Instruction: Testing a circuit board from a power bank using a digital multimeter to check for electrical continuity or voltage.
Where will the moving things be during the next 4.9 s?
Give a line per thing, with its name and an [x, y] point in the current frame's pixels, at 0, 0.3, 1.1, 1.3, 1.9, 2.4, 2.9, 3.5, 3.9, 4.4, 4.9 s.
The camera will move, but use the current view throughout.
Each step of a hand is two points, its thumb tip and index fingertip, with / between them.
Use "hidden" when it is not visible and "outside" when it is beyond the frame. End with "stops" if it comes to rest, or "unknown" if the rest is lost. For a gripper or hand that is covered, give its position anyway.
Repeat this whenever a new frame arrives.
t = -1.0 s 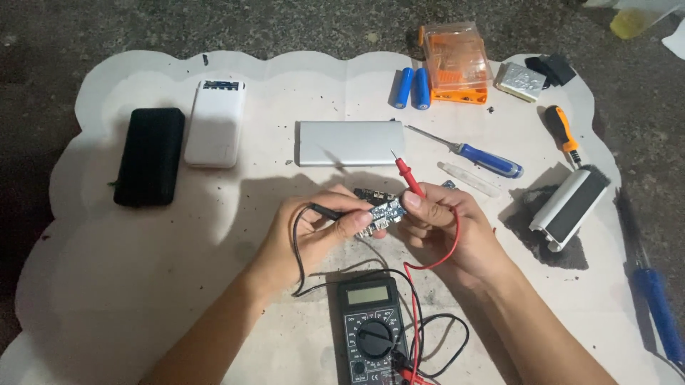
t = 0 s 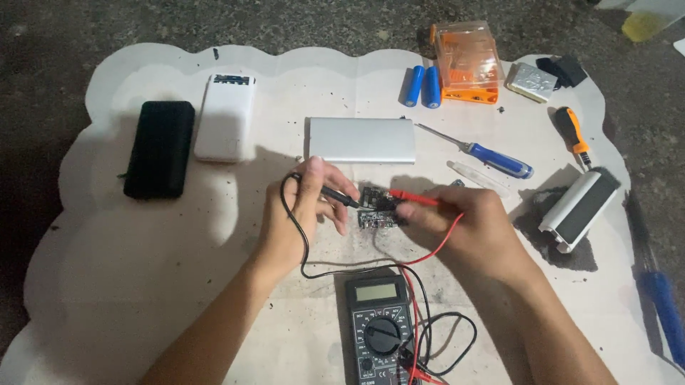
red multimeter probe: [415, 199] [428, 209] [421, 206] [420, 207] [419, 207] [414, 206] [413, 206] [414, 210] [408, 213] [405, 217] [395, 221]
left hand: [313, 156]/[350, 186] [366, 193]/[362, 197] stops
right hand: [397, 211]/[407, 220] [423, 206]/[424, 213] [409, 204]/[410, 206] [409, 205]/[410, 205] [412, 204]/[412, 206] [403, 204]/[405, 204] [404, 202]/[405, 204] [402, 207]/[401, 208] [397, 210]/[404, 212] [388, 216]/[397, 225] [385, 215]/[399, 223]

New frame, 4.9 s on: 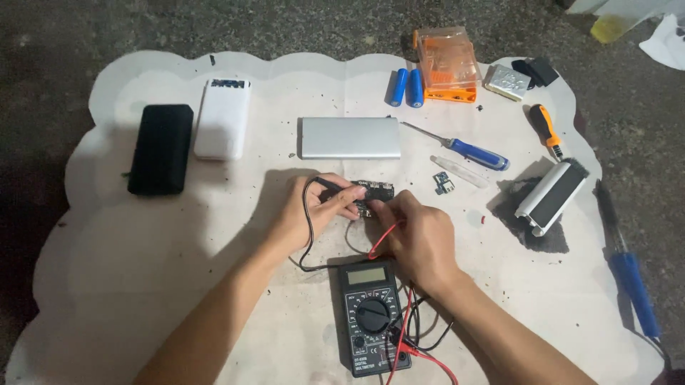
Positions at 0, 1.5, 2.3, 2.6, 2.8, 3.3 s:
red multimeter probe: [386, 215] [392, 221] [397, 213] [395, 199] [401, 209] [400, 208]
right hand: [377, 209]/[390, 217] [381, 217]/[395, 220] [389, 213]/[391, 216] [379, 202]/[391, 203] [388, 206]/[400, 214] [390, 208]/[397, 216]

